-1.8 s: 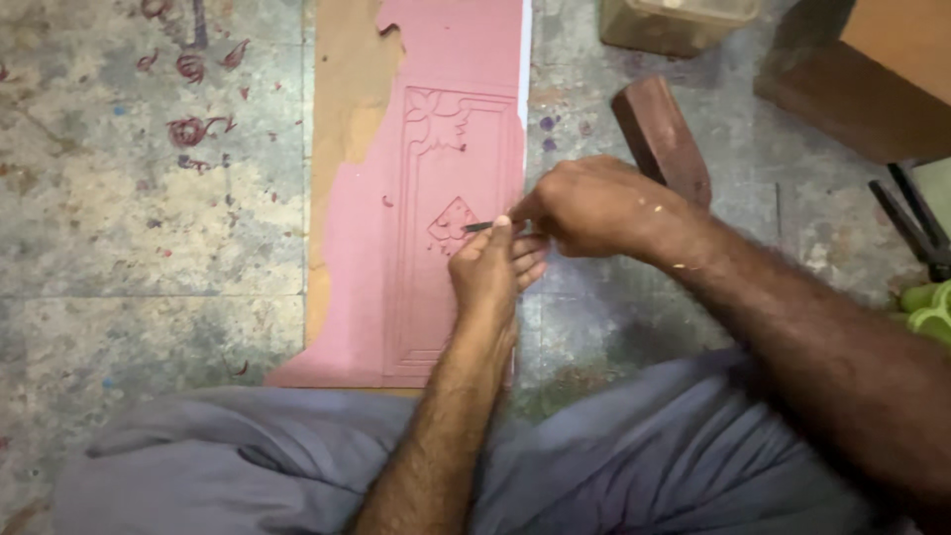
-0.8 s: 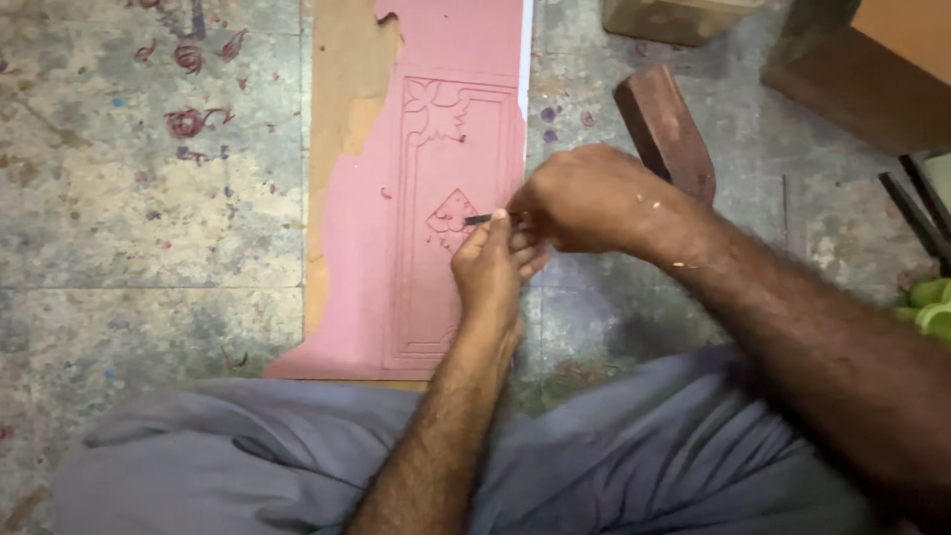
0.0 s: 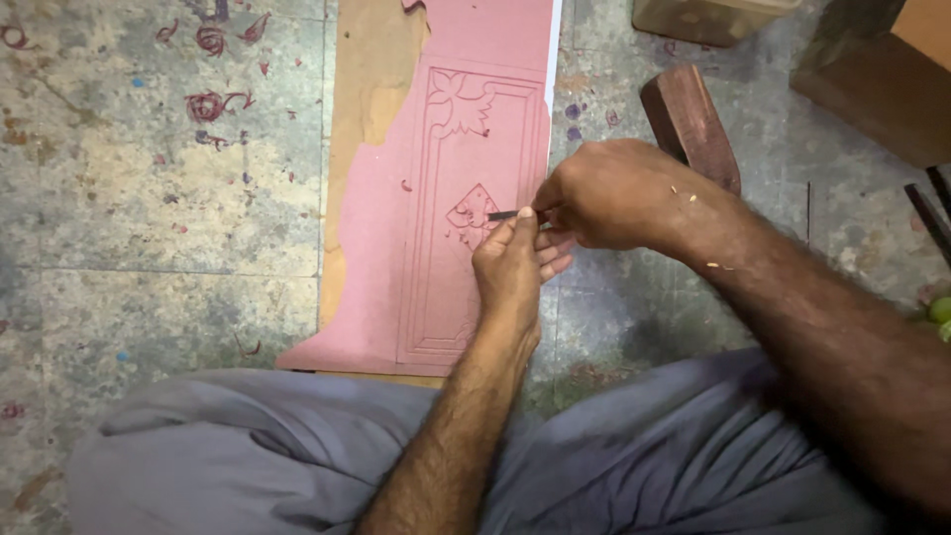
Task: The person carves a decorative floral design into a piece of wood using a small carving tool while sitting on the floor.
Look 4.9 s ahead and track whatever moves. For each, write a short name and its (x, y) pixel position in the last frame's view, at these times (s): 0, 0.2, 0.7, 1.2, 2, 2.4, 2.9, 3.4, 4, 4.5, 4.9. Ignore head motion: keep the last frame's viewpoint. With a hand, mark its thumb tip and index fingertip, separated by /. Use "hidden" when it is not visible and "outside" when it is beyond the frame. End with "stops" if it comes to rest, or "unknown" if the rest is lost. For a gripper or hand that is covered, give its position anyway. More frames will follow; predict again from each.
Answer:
left hand: (524, 211)/(552, 216) (515, 213)/(548, 214) (525, 214)/(551, 223) (529, 214)/(551, 235) (522, 215)/(543, 218) stops
right hand: (554, 228)/(539, 210) (554, 241)/(545, 220) (566, 240)/(537, 214) (570, 250)/(536, 223) (569, 242)/(539, 218) (563, 240)/(548, 227) (566, 238)/(544, 225) (576, 227)/(546, 223) (560, 242)/(550, 218) (564, 226)/(537, 210) (562, 243)/(541, 213)

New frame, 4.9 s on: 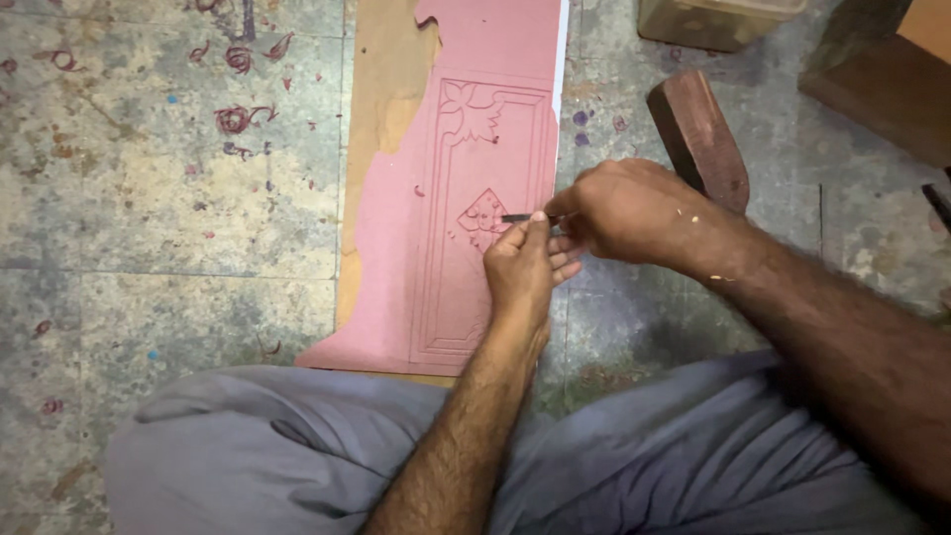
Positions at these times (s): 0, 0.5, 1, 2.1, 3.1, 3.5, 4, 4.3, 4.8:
small carving chisel with black handle: (562, 218) (560, 217) (562, 216) (552, 217) (581, 212) (559, 228) (550, 234) (564, 237) (568, 234)
left hand: (538, 215)/(558, 226) (533, 216)/(557, 223) (536, 217)/(562, 222) (536, 224)/(562, 228) (475, 221)/(464, 211) (525, 225)/(545, 239) (519, 228)/(544, 240) (530, 227)/(554, 244) (538, 228)/(560, 248)
right hand: (572, 244)/(552, 216) (572, 235)/(564, 222) (567, 231)/(571, 225) (561, 237)/(554, 221) (585, 232)/(567, 202) (574, 248)/(543, 224) (554, 262)/(533, 235) (567, 257)/(551, 231) (585, 250)/(551, 233)

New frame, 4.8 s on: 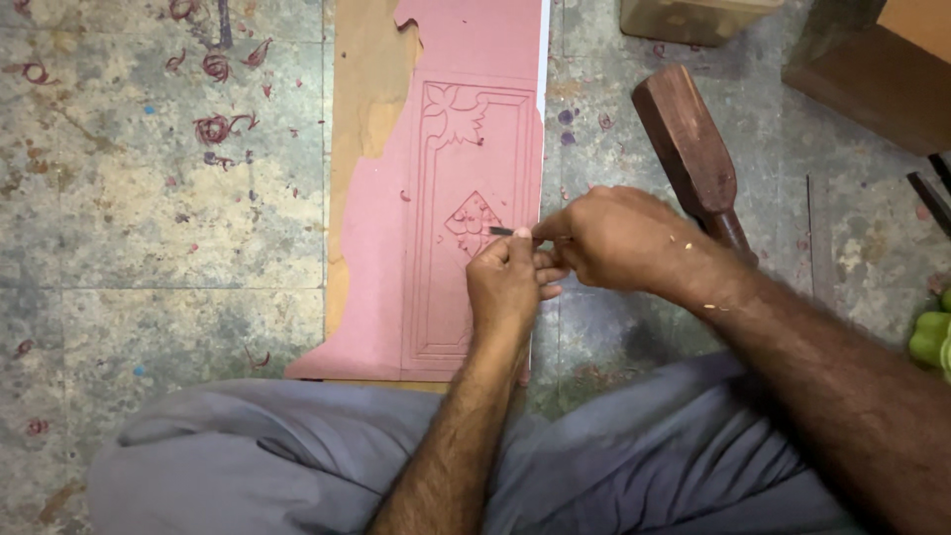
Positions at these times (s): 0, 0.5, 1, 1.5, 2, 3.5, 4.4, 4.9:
small carving chisel with black handle: (553, 236) (551, 233) (545, 240) (554, 229) (554, 223) (547, 207) (602, 205) (568, 227)
left hand: (523, 231)/(546, 250) (523, 228)/(548, 240) (518, 229)/(544, 243) (530, 226)/(555, 243) (529, 221)/(552, 238) (520, 238)/(533, 247) (548, 240)/(545, 236) (534, 222)/(554, 235)
right hand: (569, 254)/(535, 237) (563, 250)/(540, 229) (554, 254)/(531, 234) (561, 247)/(543, 223) (562, 234)/(542, 221) (544, 228)/(532, 208) (600, 225)/(581, 197) (568, 247)/(546, 219)

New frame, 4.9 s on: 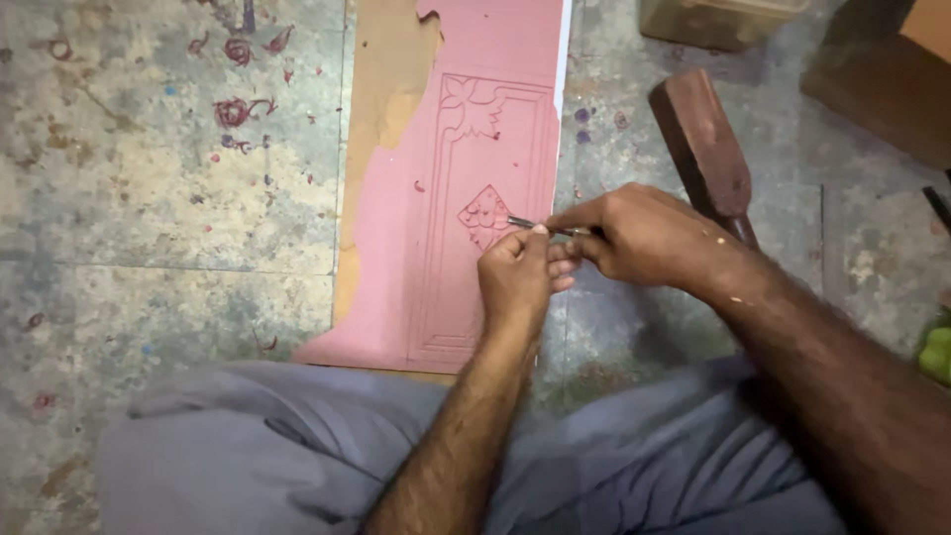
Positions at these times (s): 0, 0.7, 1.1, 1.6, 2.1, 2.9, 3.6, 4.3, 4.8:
small carving chisel with black handle: (572, 232) (557, 226) (564, 223) (589, 179) (630, 157) (631, 170) (618, 221) (608, 237) (644, 278)
left hand: (539, 227)/(558, 241) (527, 220)/(551, 236) (530, 220)/(549, 238) (493, 228)/(488, 204) (489, 187)/(462, 184) (492, 205)/(484, 190) (463, 156)/(479, 132) (475, 306)/(471, 286) (495, 287)/(478, 271)
right hand: (571, 251)/(551, 223) (564, 241)/(540, 218) (567, 240)/(539, 212) (588, 196)/(572, 169) (616, 176)/(610, 145) (626, 187)/(621, 162) (614, 242)/(607, 206) (604, 271)/(593, 219) (650, 316)/(646, 253)

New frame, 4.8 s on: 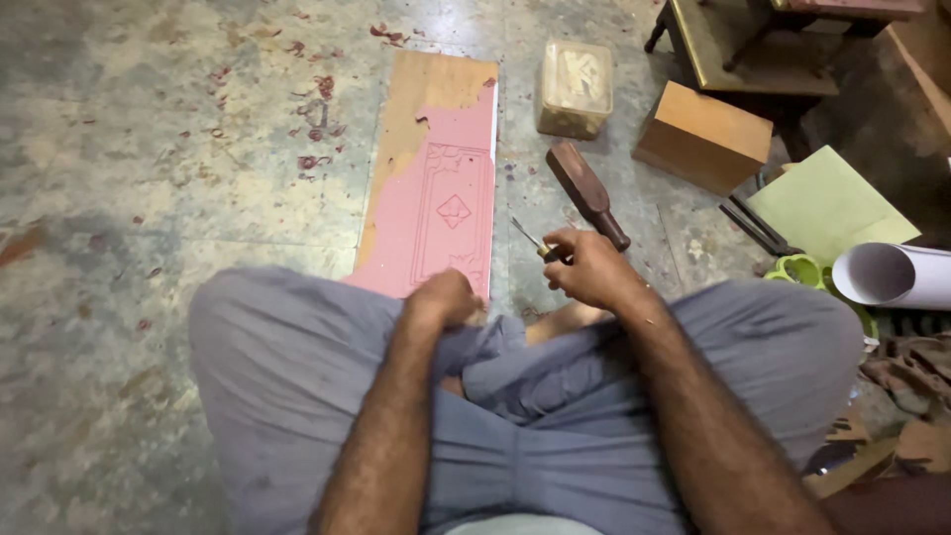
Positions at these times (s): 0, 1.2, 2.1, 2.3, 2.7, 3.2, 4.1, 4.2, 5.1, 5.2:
small carving chisel with black handle: (545, 251) (499, 200) (495, 240) (493, 243) (494, 241) (479, 243) (501, 174) (501, 175) (438, 208) (398, 193)
left hand: (471, 303)/(460, 299) (432, 249)/(434, 240) (476, 252)/(488, 262) (473, 248)/(486, 259) (473, 243)/(484, 256) (463, 246)/(479, 256) (452, 241)/(448, 233) (452, 239)/(447, 230) (403, 214)/(404, 194) (396, 208)/(396, 197)
right hand: (551, 270)/(545, 241) (507, 210)/(497, 193) (499, 235)/(485, 226) (495, 237)/(482, 230) (496, 239)/(486, 237) (479, 235)/(469, 231) (498, 176)/(495, 175) (504, 176)/(503, 175) (442, 204)/(447, 204) (401, 177)/(404, 171)

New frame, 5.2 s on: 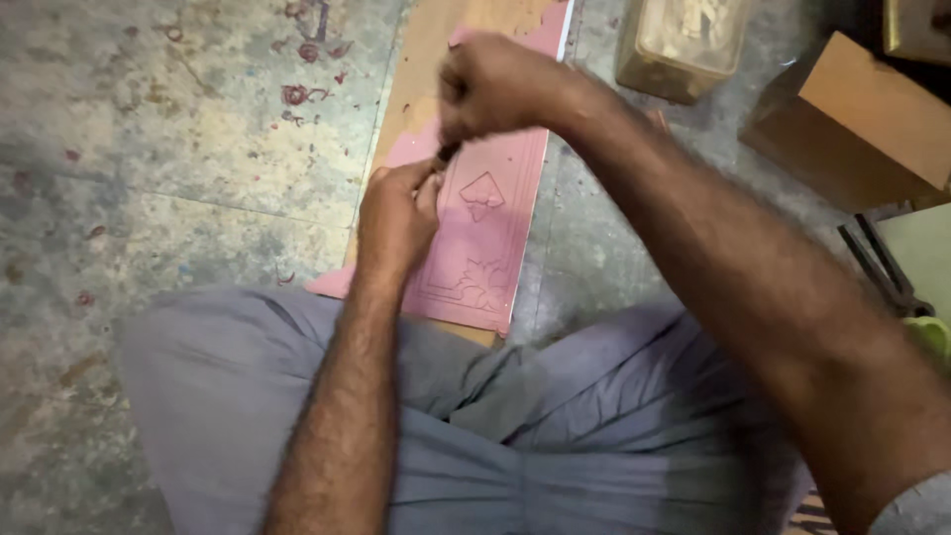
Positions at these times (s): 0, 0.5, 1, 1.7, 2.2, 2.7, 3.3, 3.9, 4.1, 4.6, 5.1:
small carving chisel with black handle: (444, 158) (406, 180) (403, 193) (401, 196) (397, 193) (396, 191) (399, 195) (400, 191) (403, 190) (415, 186) (420, 191)
left hand: (438, 179)/(440, 160) (432, 174)/(416, 169) (437, 188)/(420, 184) (433, 190)/(411, 186) (430, 190)/(409, 187) (428, 188)/(407, 186) (429, 186)/(409, 184) (428, 187)/(406, 185) (434, 184)/(413, 181) (439, 186)/(421, 185) (447, 192)/(435, 193)
right hand: (452, 136)/(457, 126) (331, 171)/(322, 148) (263, 168)/(299, 148) (263, 189)/(269, 200) (270, 195)/(284, 202) (267, 189)/(278, 200) (290, 213)/(299, 220) (299, 212)/(310, 205) (283, 208)/(294, 204) (332, 198)/(348, 177) (307, 165)/(317, 168)

